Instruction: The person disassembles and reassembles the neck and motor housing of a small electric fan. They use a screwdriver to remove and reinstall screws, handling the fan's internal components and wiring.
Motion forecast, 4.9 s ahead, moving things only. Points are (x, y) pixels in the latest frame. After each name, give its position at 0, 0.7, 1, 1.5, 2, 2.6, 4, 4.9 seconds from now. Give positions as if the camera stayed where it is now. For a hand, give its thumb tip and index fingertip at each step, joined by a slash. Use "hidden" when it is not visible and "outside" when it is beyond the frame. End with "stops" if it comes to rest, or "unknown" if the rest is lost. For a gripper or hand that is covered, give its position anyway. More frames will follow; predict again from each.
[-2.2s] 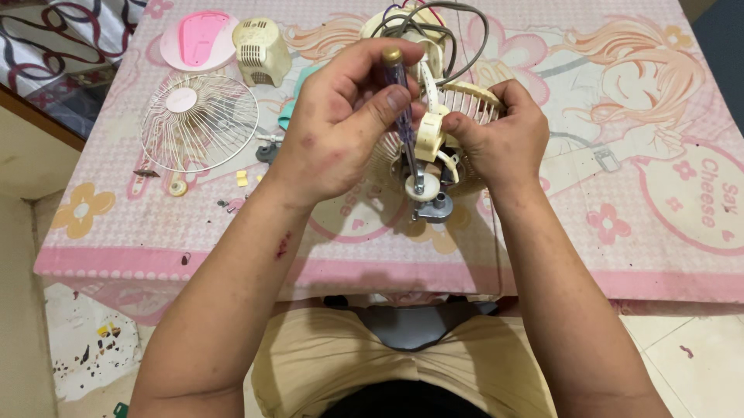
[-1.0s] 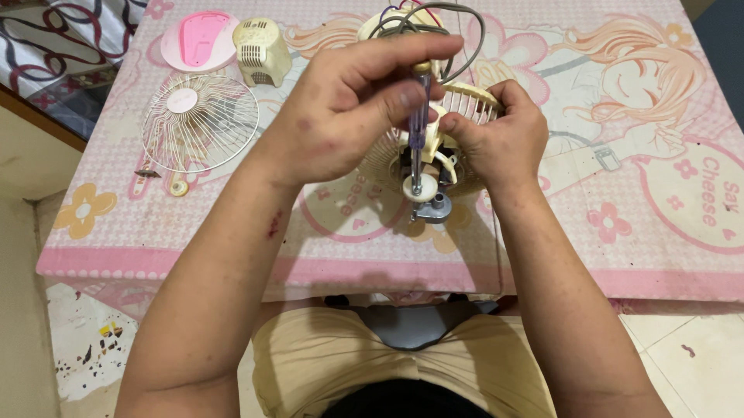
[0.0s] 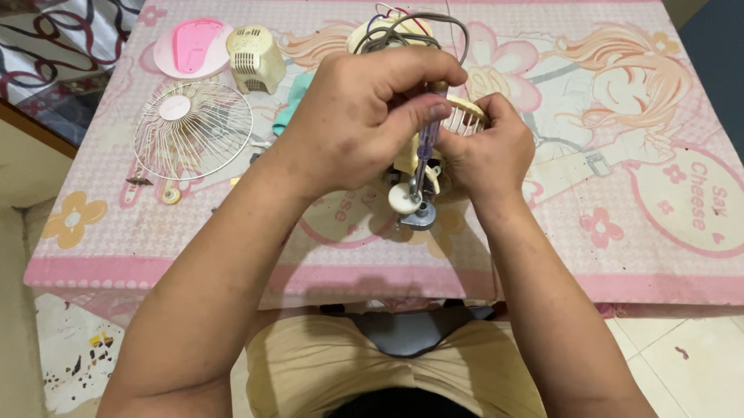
purple-handled screwdriver: (427, 139) (407, 134) (405, 135) (407, 124) (415, 138) (410, 133) (417, 138) (404, 128)
left hand: (436, 106)/(453, 75) (418, 90)/(420, 76) (428, 85)/(397, 81) (412, 76)/(423, 53) (436, 91)/(445, 67) (419, 95)/(433, 50) (420, 118)/(445, 54) (421, 106)/(415, 64)
right hand: (422, 124)/(469, 120) (412, 130)/(472, 134) (408, 137)/(468, 137) (412, 129)/(469, 130) (417, 127)/(474, 134) (419, 122)/(475, 133) stops

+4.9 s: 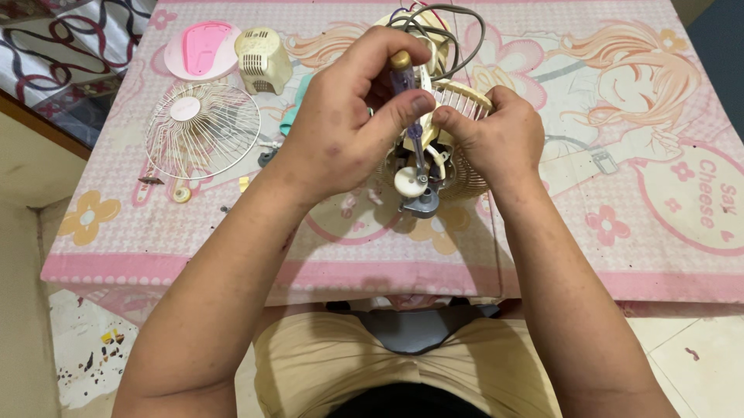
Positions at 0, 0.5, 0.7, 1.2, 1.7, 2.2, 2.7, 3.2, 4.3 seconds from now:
purple-handled screwdriver: (412, 122) (396, 171) (402, 183) (404, 181) (391, 191) (357, 194) (360, 179) (354, 183) (375, 192)
small cream electric fan: (428, 131) (422, 127) (422, 127) (419, 130) (417, 133) stops
white plastic gear: (409, 182) (415, 189) (417, 191) (417, 192) (412, 196) (398, 187) (394, 186) (393, 189) (401, 197)
left hand: (428, 100)/(423, 59) (409, 182)/(424, 172) (413, 191)/(432, 177) (417, 188)/(427, 177) (410, 195)/(411, 186) (386, 191)/(385, 190) (392, 180)/(380, 192) (387, 189)/(384, 185) (396, 199)/(392, 190)

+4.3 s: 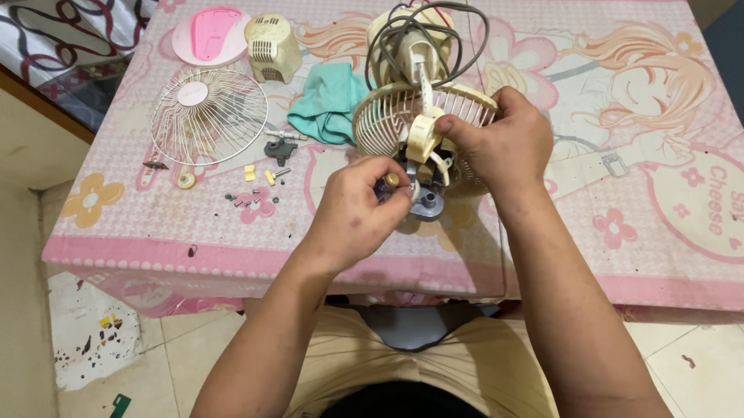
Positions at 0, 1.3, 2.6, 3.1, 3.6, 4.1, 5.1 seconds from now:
purple-handled screwdriver: (386, 186) (399, 201) (399, 197) (408, 199) (401, 203) (403, 198) (402, 204)
left hand: (407, 193)/(402, 184) (425, 205)/(408, 183) (419, 194)/(401, 187) (418, 194)/(403, 194) (421, 192)/(404, 195) (421, 196)/(405, 189) (411, 203)/(426, 190)
right hand: (433, 120)/(490, 131) (431, 120)/(487, 131) (425, 121)/(483, 131) (416, 129)/(480, 133) (419, 129)/(482, 134) (421, 128)/(484, 133) (428, 127)/(485, 131)

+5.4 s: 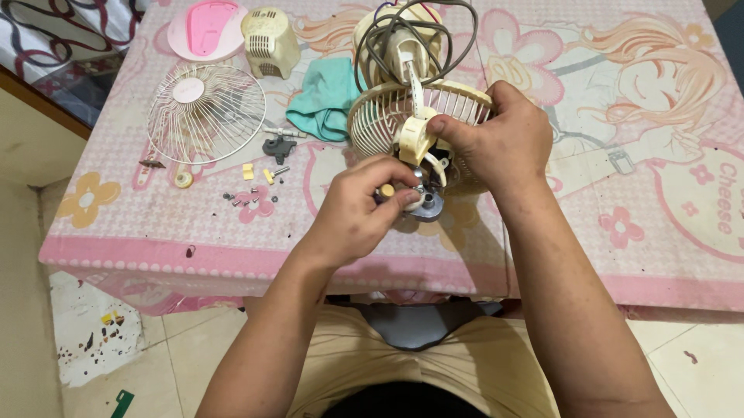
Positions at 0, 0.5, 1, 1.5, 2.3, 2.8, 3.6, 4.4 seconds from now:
purple-handled screwdriver: (384, 193) (312, 180) (297, 188) (385, 199) (388, 190) (363, 195) (282, 162) (303, 153)
small cream electric fan: (416, 132) (427, 126) (434, 124) (435, 123) (436, 122) stops
white plastic gear: (414, 200) (416, 188) (416, 188) (420, 187) (424, 178) (405, 183) hidden hidden
small metal screw: (416, 186) (365, 189) (327, 192) (298, 194) stops
left hand: (413, 193)/(413, 180) (325, 183)/(323, 176) (305, 191)/(303, 183) (427, 210)/(406, 169) (429, 200)/(421, 170) (408, 208)/(401, 168) (293, 169)/(285, 145) (308, 170)/(308, 147)
right hand: (425, 122)/(490, 128) (436, 112)/(498, 125) (442, 108)/(496, 119) (445, 107)/(496, 118) (446, 105)/(500, 117) (450, 105)/(495, 111) (457, 99)/(501, 108) (451, 107)/(499, 117)

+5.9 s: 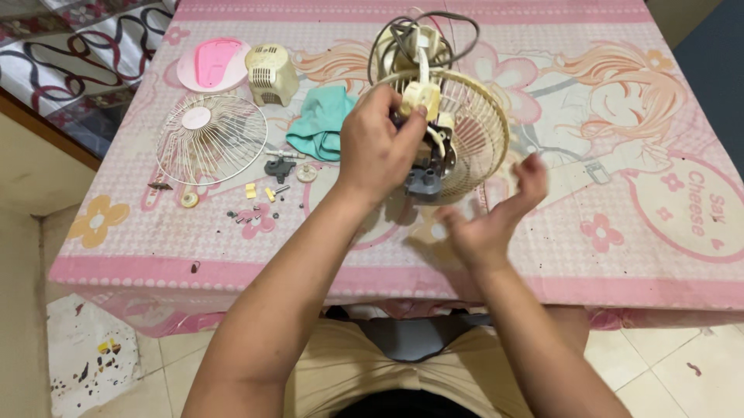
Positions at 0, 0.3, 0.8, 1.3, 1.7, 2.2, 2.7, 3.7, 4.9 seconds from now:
purple-handled screwdriver: (399, 116) (400, 101) (371, 119) (363, 150) (342, 138) (318, 125) (317, 123) (362, 139) (386, 178)
small cream electric fan: (430, 118) (440, 116) (423, 141) (414, 157) (412, 160) (415, 152) (414, 155) (407, 159) (431, 157)
left hand: (421, 109)/(402, 114) (425, 90)/(408, 100) (390, 114)/(386, 136) (388, 152)/(374, 165) (376, 153)/(384, 146) (381, 145)/(382, 140) (374, 145)/(376, 140) (382, 163)/(387, 148) (421, 193)/(399, 133)
right hand: (437, 210)/(527, 163) (414, 193)/(464, 156) (438, 186)/(462, 152) (453, 185)/(457, 146) (424, 174)/(449, 141) (439, 159)/(453, 129) (448, 162)/(460, 134) (449, 160)/(464, 129) (418, 177)/(424, 154)

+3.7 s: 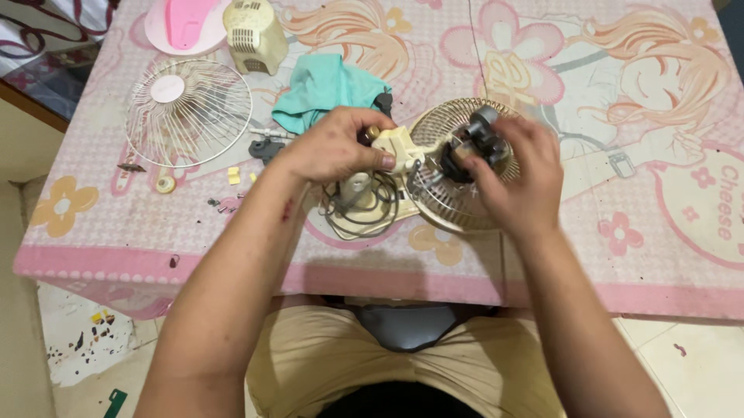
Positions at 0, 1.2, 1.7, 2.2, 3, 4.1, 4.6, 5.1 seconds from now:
purple-handled screwdriver: (371, 134) (400, 191) (381, 171) (376, 152) (368, 114) (425, 91) (447, 90) (452, 117)
small cream electric fan: (423, 159) (452, 160) (453, 160) (443, 159) stops
left hand: (393, 164)/(399, 144) (440, 211)/(418, 137) (413, 171)/(416, 152) (381, 135)/(402, 138) (383, 89)/(390, 72) (442, 52)/(435, 61) (466, 57)/(503, 23) (482, 75)/(507, 56)
right hand: (471, 162)/(494, 126) (433, 177)/(442, 150) (426, 172)/(435, 147) (419, 174)/(436, 144) (418, 174)/(423, 148) stops

